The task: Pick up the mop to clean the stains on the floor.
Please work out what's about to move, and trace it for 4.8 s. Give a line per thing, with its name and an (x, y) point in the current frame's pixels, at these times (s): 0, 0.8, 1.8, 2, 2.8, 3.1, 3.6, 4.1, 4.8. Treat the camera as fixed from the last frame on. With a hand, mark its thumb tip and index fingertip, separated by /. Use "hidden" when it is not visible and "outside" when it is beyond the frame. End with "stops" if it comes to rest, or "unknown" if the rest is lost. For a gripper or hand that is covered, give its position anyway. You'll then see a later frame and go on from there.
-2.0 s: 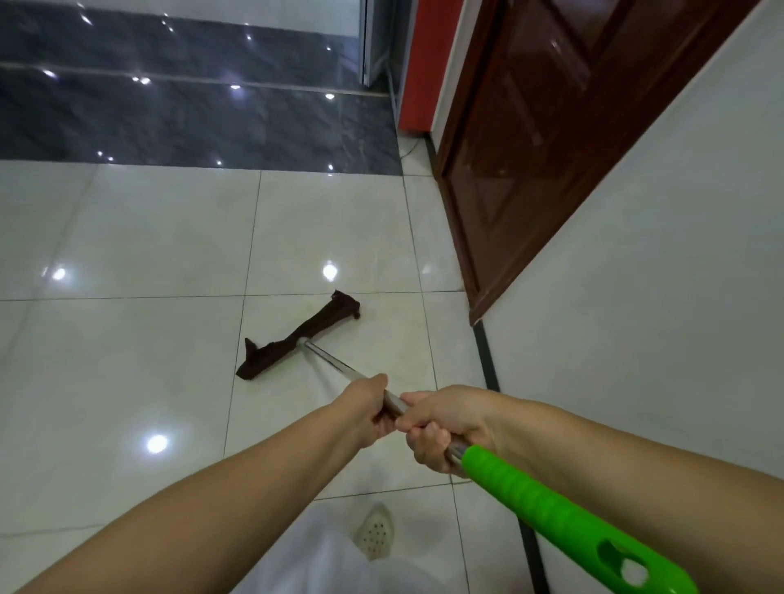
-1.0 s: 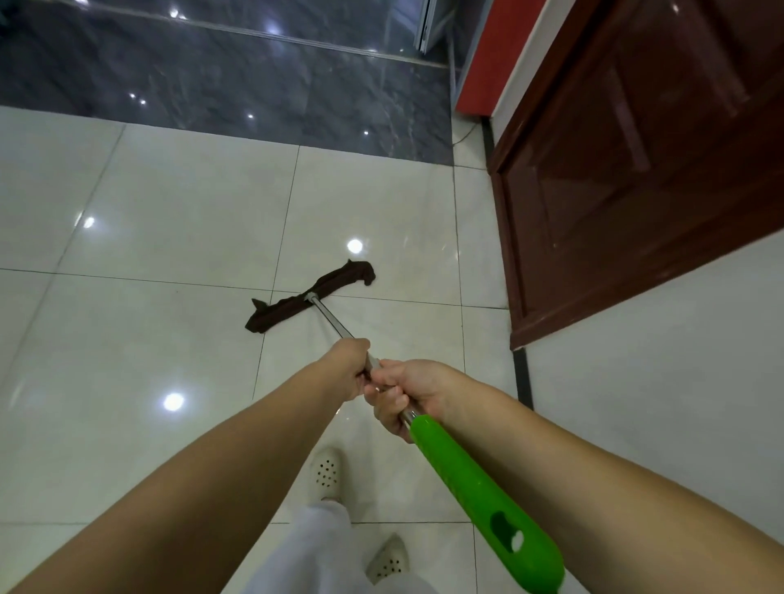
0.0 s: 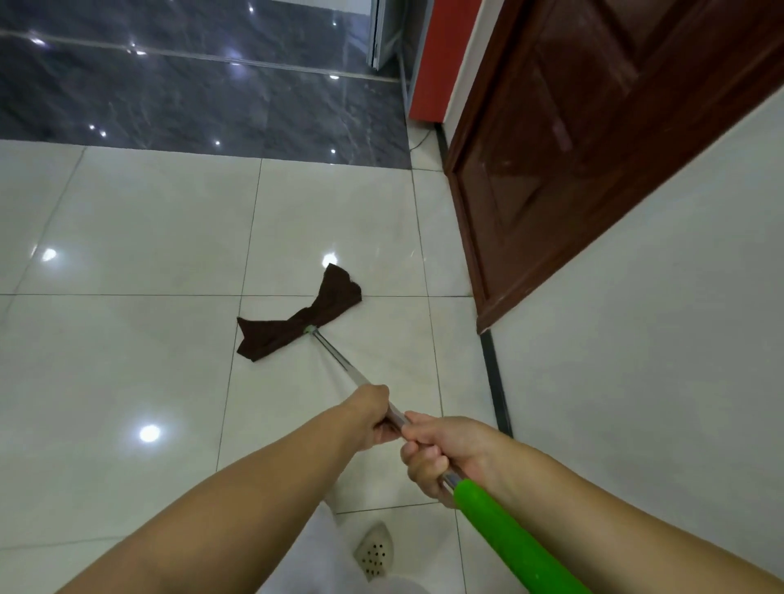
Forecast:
flat mop with green grip and brown cloth: (360, 378) (463, 406) (330, 194) (305, 168) (280, 141) (304, 132) (258, 122) (143, 86) (72, 78)
left hand: (386, 395)/(397, 410) (489, 424)/(503, 435) (353, 201)/(360, 217) (329, 184)/(332, 180) (294, 161)/(300, 151) (321, 140)/(328, 143) (280, 133)/(284, 144) (168, 93)/(176, 95) (90, 96)/(102, 88)
right hand: (403, 435)/(391, 414) (518, 478)/(498, 443) (369, 203)/(359, 195) (345, 174)/(332, 172) (324, 132)/(306, 145) (354, 109)/(333, 122) (304, 91)/(282, 99) (184, 46)/(161, 61) (118, 55)/(96, 51)

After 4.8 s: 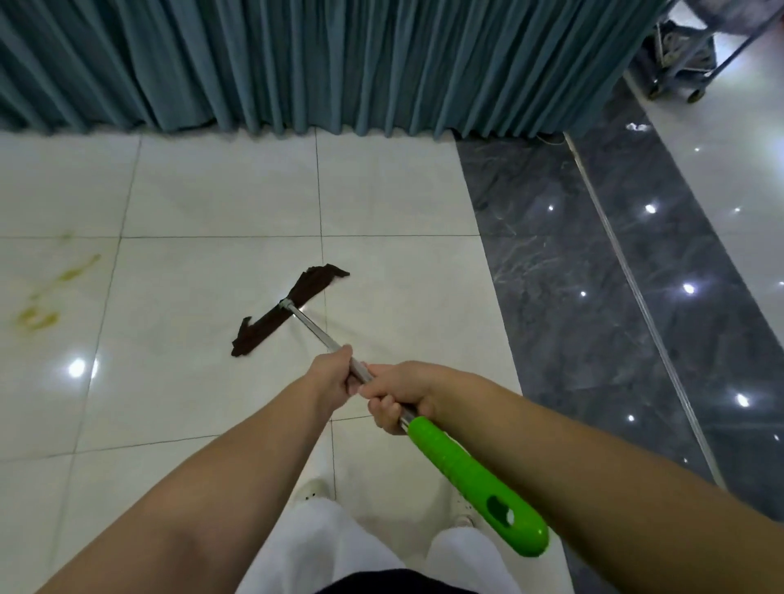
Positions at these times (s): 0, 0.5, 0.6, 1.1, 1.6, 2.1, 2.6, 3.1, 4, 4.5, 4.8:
flat mop with green grip and brown cloth: (333, 347) (474, 381) (496, 391) (541, 472) outside outside (614, 564) (509, 448) (255, 439) (110, 409) (67, 367)
left hand: (350, 348)/(360, 361) (473, 376)/(478, 385) (495, 385)/(499, 393) (531, 453)/(540, 461) (580, 579)/(595, 588) outside (602, 518)/(628, 526) (499, 424)/(517, 420) (282, 419)/(294, 421) (155, 396)/(164, 395) (114, 360)/(123, 358)
right hand: (367, 400)/(352, 382) (528, 427)/(516, 411) (558, 435)/(548, 423) (627, 523)/(615, 514) outside outside (725, 589)/(707, 586) (572, 456)/(568, 439) (306, 453)/(317, 448) (168, 434)/(162, 427) (119, 389)/(116, 378)

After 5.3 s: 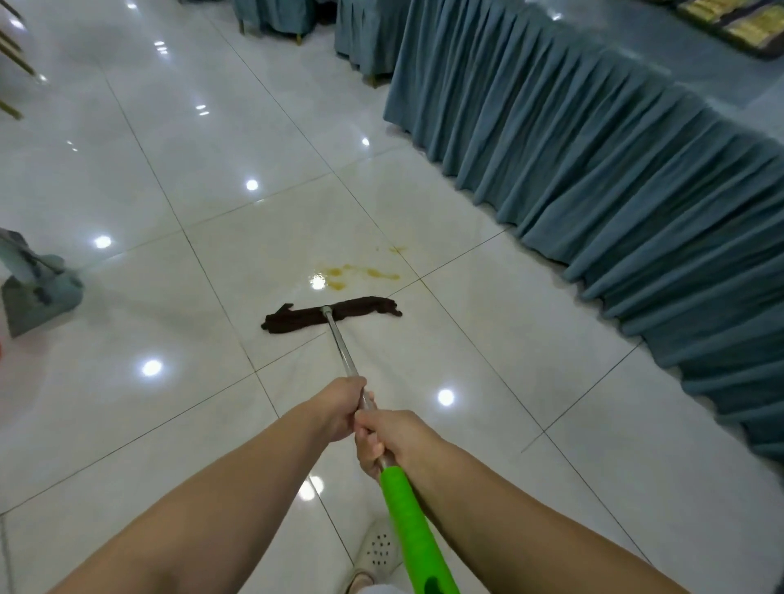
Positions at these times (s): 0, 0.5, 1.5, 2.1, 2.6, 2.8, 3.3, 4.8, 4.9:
flat mop with green grip and brown cloth: (352, 371) (350, 319) (270, 177) (239, 238) (137, 332) (109, 358) (96, 322) (20, 221) outside
left hand: (364, 386)/(370, 393) (362, 336)/(369, 343) (286, 204)/(286, 203) (256, 263)/(267, 275) (176, 367)/(181, 372) (150, 392)/(181, 393) (138, 350)/(164, 359) (56, 254)/(60, 264) (37, 271)/(51, 282)
right hand: (353, 430)/(358, 427) (353, 361)/(350, 363) (257, 202)/(257, 195) (219, 275)/(215, 269) (102, 401)/(88, 401) (64, 430)/(35, 436) (46, 387)/(31, 380) outside outside

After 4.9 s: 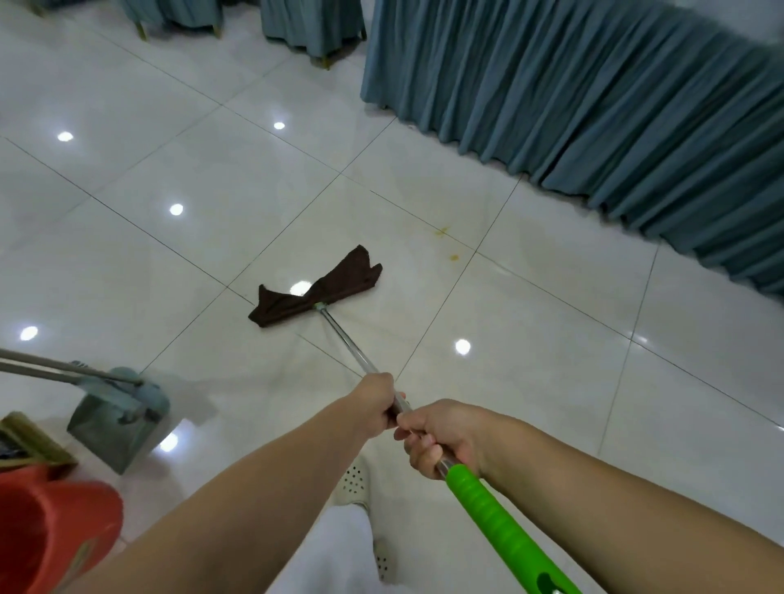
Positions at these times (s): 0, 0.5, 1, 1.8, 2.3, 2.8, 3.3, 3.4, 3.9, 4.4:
flat mop with green grip and brown cloth: (370, 369) (342, 468) (222, 369) (146, 201) (221, 200) (358, 223) (437, 239) (442, 235) (470, 174) (492, 116)
left hand: (390, 383)/(397, 388) (369, 477)/(375, 472) (260, 378)/(276, 384) (179, 227)/(176, 234) (242, 225)/(243, 233) (366, 245)/(366, 259) (447, 260)/(445, 281) (450, 255)/(449, 276) (475, 197)/(477, 215) (496, 138)/(501, 150)
right hand: (399, 433)/(406, 436) (376, 567)/(385, 579) (224, 442)/(222, 437) (130, 226)/(128, 220) (206, 227)/(209, 220) (339, 242)/(341, 241) (427, 260)/(431, 255) (432, 258)/(434, 251) (466, 193)/(467, 180) (493, 130)/(487, 116)

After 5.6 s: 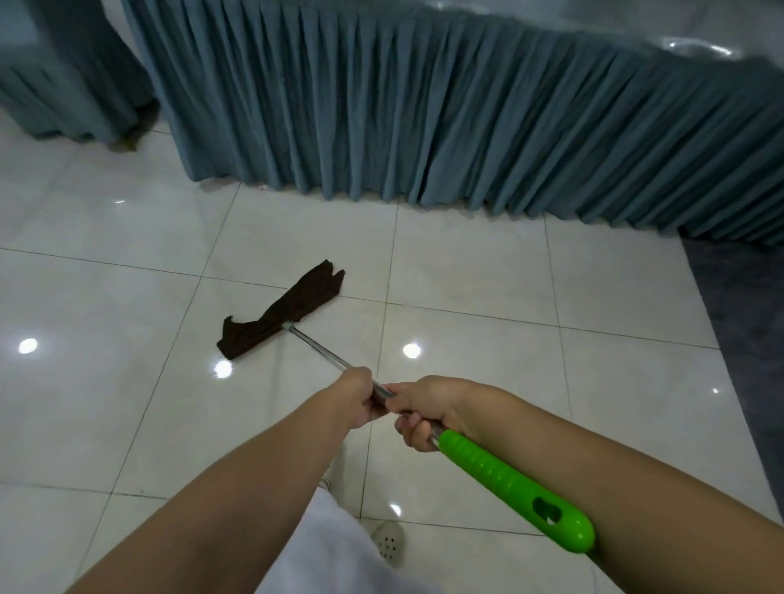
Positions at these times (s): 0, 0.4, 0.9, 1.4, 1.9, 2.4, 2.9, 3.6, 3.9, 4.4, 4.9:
flat mop with green grip and brown cloth: (345, 366) (467, 406) (550, 416) (534, 337) (532, 228) (547, 187) (568, 145) (474, 122) (420, 110) (345, 106) (323, 78)
left hand: (369, 385)/(385, 384) (483, 424)/(500, 440) (561, 433)/(573, 455) (552, 350)/(543, 371) (541, 246)/(543, 260) (558, 211)/(562, 212) (576, 165)/(582, 162) (488, 132)/(493, 126) (437, 115)/(443, 111) (354, 115)/(360, 109) (329, 83)/(334, 71)
right hand: (392, 411)/(367, 396) (522, 474)/(509, 458) (589, 488)/(575, 466) (559, 391)/(543, 363) (558, 250)/(541, 237) (586, 203)/(572, 196) (623, 150)/(595, 147) (534, 100)/(502, 108) (476, 83)/(446, 94) (387, 84)/(364, 98) (357, 54)/(339, 73)

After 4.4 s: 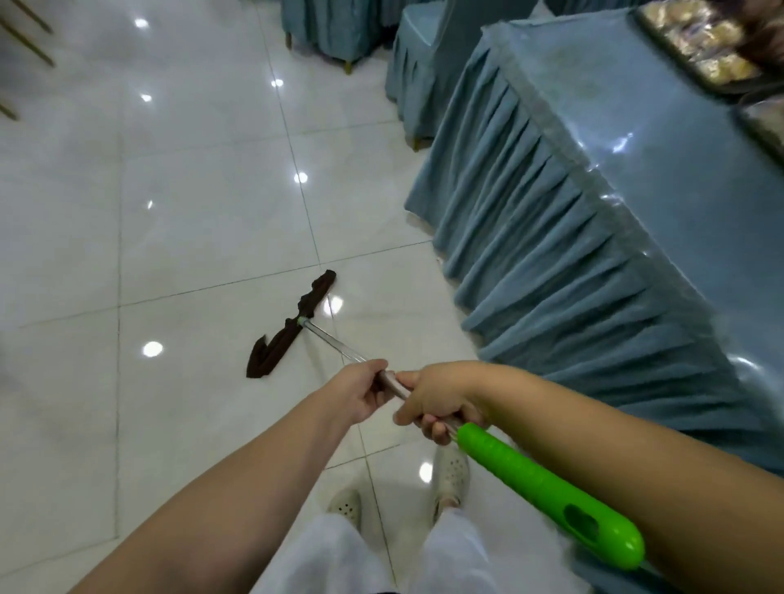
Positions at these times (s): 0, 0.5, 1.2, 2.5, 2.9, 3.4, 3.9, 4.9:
flat mop with green grip and brown cloth: (359, 359) (411, 301) (407, 288) (38, 308) outside outside outside outside
left hand: (387, 366)/(389, 374) (430, 307)/(439, 306) (436, 285)/(444, 285) (92, 298)/(87, 294) (9, 286)/(6, 274) outside outside outside
right hand: (400, 411)/(378, 381) (473, 325)/(446, 312) (480, 304)/(446, 290) (98, 283)/(90, 295) (9, 249)/outside outside outside unknown

